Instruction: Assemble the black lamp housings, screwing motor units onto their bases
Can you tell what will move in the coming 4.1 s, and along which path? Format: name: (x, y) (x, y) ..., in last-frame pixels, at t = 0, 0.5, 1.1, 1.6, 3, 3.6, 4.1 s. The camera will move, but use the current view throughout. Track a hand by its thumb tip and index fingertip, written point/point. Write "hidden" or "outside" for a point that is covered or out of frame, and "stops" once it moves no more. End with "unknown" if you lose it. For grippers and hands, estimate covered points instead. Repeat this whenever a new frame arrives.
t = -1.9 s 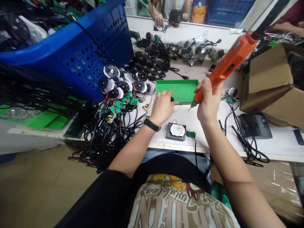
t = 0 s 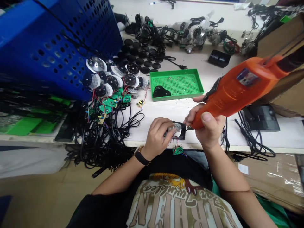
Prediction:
orange electric screwdriver: (236, 89) (239, 91) (236, 104) (233, 105) hidden (224, 105) (218, 101)
left hand: (175, 128)/(175, 125) (179, 131)/(181, 124) (178, 129)/(181, 127) (176, 138)/(179, 132) (181, 135)/(178, 124) stops
right hand: (200, 113)/(194, 112) (203, 113)/(197, 107) (195, 117)/(192, 107) (192, 117)/(191, 113) unknown

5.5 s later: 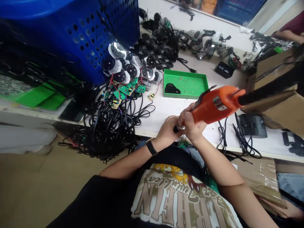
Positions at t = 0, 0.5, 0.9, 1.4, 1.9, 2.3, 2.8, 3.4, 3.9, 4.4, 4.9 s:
orange electric screwdriver: (214, 106) (224, 101) (222, 99) (222, 101) (219, 98) (222, 100) (229, 98) (244, 101) (224, 103) (229, 97) (252, 95)
right hand: (183, 113)/(182, 111) (195, 107)/(196, 102) (191, 107)/(191, 104) (193, 108)/(193, 105) (188, 106)/(185, 104) (194, 106)/(192, 103) (200, 104)/(197, 99) (207, 108)/(204, 105) (192, 111)/(188, 107) (198, 104)/(195, 96) (238, 107)/(226, 90)

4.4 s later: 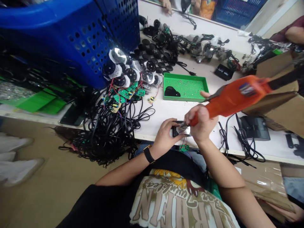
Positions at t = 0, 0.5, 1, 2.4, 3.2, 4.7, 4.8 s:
orange electric screwdriver: (230, 98) (255, 96) (257, 97) (242, 106) (247, 111) (242, 107) (240, 107)
left hand: (183, 134)/(179, 126) (184, 136)/(182, 124) (186, 136)/(188, 123) (187, 135)/(188, 123) (188, 137)/(187, 125) (187, 131)/(186, 121) (187, 132)/(186, 121)
right hand: (199, 105)/(195, 97) (240, 109)/(227, 91) (269, 110)/(229, 96) (204, 111)/(206, 109) (217, 112)/(216, 110) (204, 111)/(205, 114) (203, 112)/(203, 114)

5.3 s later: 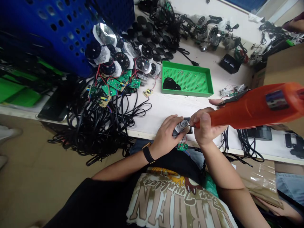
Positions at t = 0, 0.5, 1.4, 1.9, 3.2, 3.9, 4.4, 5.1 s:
orange electric screwdriver: (252, 109) (217, 98) (238, 106) (289, 108) hidden (235, 103) (228, 102) (221, 101)
silver motor unit with wired circuit board: (182, 126) (181, 126) (181, 127) (182, 126) (178, 127) (179, 127) (175, 130) (182, 123)
left hand: (186, 131)/(186, 120) (185, 130)/(185, 122) (186, 130)/(185, 121) (185, 132)/(185, 121) (183, 130)/(183, 122) (183, 131)/(184, 122) (180, 130)/(182, 123) (182, 126)/(183, 123)
right hand: (202, 114)/(202, 110) (188, 109)/(194, 102) (200, 111)/(201, 108) (224, 112)/(225, 100) unknown

